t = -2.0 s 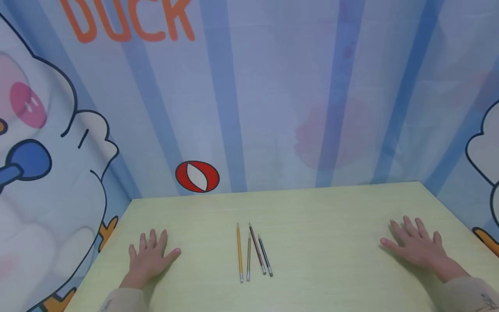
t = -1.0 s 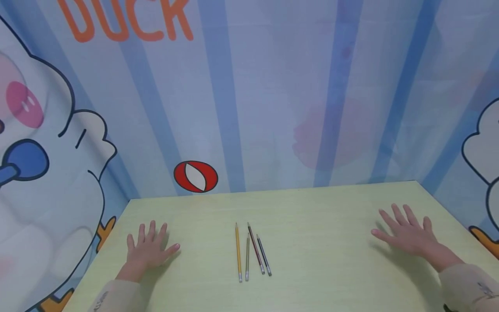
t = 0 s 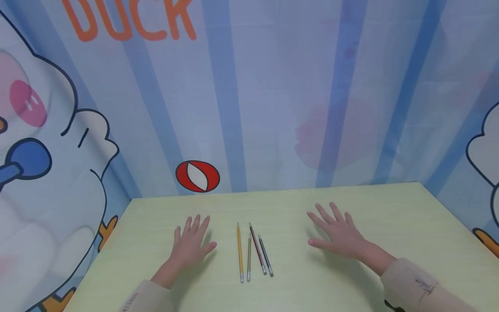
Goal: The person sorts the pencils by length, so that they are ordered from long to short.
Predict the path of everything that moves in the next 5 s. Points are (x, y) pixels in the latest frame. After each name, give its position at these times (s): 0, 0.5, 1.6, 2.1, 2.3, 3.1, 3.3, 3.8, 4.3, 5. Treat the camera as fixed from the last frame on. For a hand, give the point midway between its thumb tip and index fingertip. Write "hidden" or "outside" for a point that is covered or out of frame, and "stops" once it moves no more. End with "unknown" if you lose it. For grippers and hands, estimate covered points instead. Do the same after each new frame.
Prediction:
long yellow pencil: (240, 252) (240, 252) (240, 253) (241, 252) (241, 252) (244, 242) (252, 237) (273, 241) (305, 243) (315, 246)
red and black striped pencil: (257, 249) (257, 249) (258, 249) (257, 249) (257, 249) (257, 240) (263, 236) (281, 242) (314, 243) (342, 244)
left hand: (215, 224) (229, 227) (241, 237) (242, 238) (242, 240) (244, 229) (251, 225) (272, 228) (301, 231) (310, 233)
right hand: (303, 221) (279, 223) (253, 235) (252, 238) (253, 238) (255, 230) (261, 229) (277, 234) (308, 233) (333, 235)

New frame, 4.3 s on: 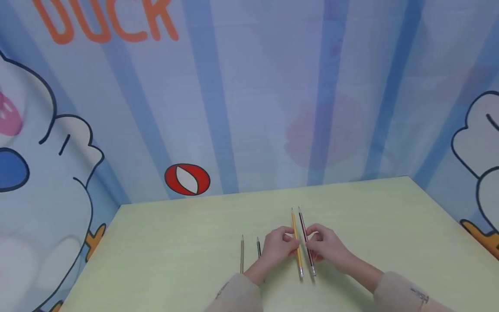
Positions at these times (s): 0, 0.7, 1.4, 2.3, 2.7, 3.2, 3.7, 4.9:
long yellow pencil: (297, 243) (308, 244) (308, 243) (308, 244) (308, 244) (308, 244) (308, 244) (306, 241)
red and black striped pencil: (306, 242) (334, 242) (323, 238) (317, 242) (315, 244) stops
left hand: (293, 231) (302, 232) (304, 232) (303, 232) (304, 231) (303, 232) (302, 231) (254, 231)
right hand: (300, 233) (325, 233) (315, 229) (308, 231) (307, 233) (307, 234) (308, 235) (272, 234)

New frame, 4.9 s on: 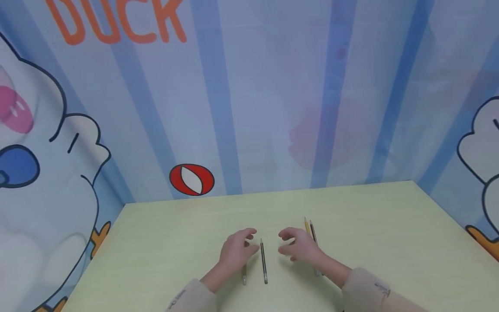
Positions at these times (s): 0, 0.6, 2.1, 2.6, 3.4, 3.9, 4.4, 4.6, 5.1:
short yellow and black striped pencil: (244, 271) (245, 260) (246, 259) (248, 253) (267, 248) (276, 250) (300, 247) (310, 243) (323, 244)
short dark blue pencil: (264, 261) (263, 261) (266, 259) (267, 256) (273, 249) (282, 254) (306, 256) (318, 251) (338, 250)
left hand: (257, 232) (246, 238) (246, 244) (248, 239) (266, 235) (275, 237) (296, 234) (304, 230) (314, 228)
right hand: (276, 236) (259, 243) (259, 243) (262, 241) (269, 235) (276, 239) (300, 242) (311, 240) (330, 236)

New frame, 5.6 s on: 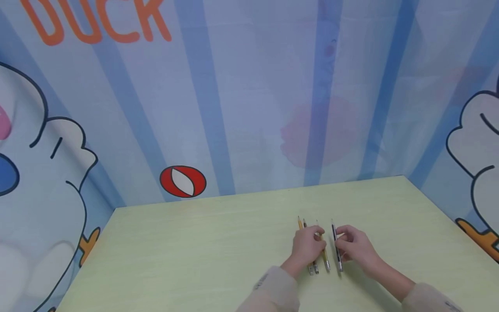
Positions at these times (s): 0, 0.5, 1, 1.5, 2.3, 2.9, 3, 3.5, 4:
right hand: (328, 231) (331, 230) (332, 231) (334, 231) (320, 230) (318, 232) stops

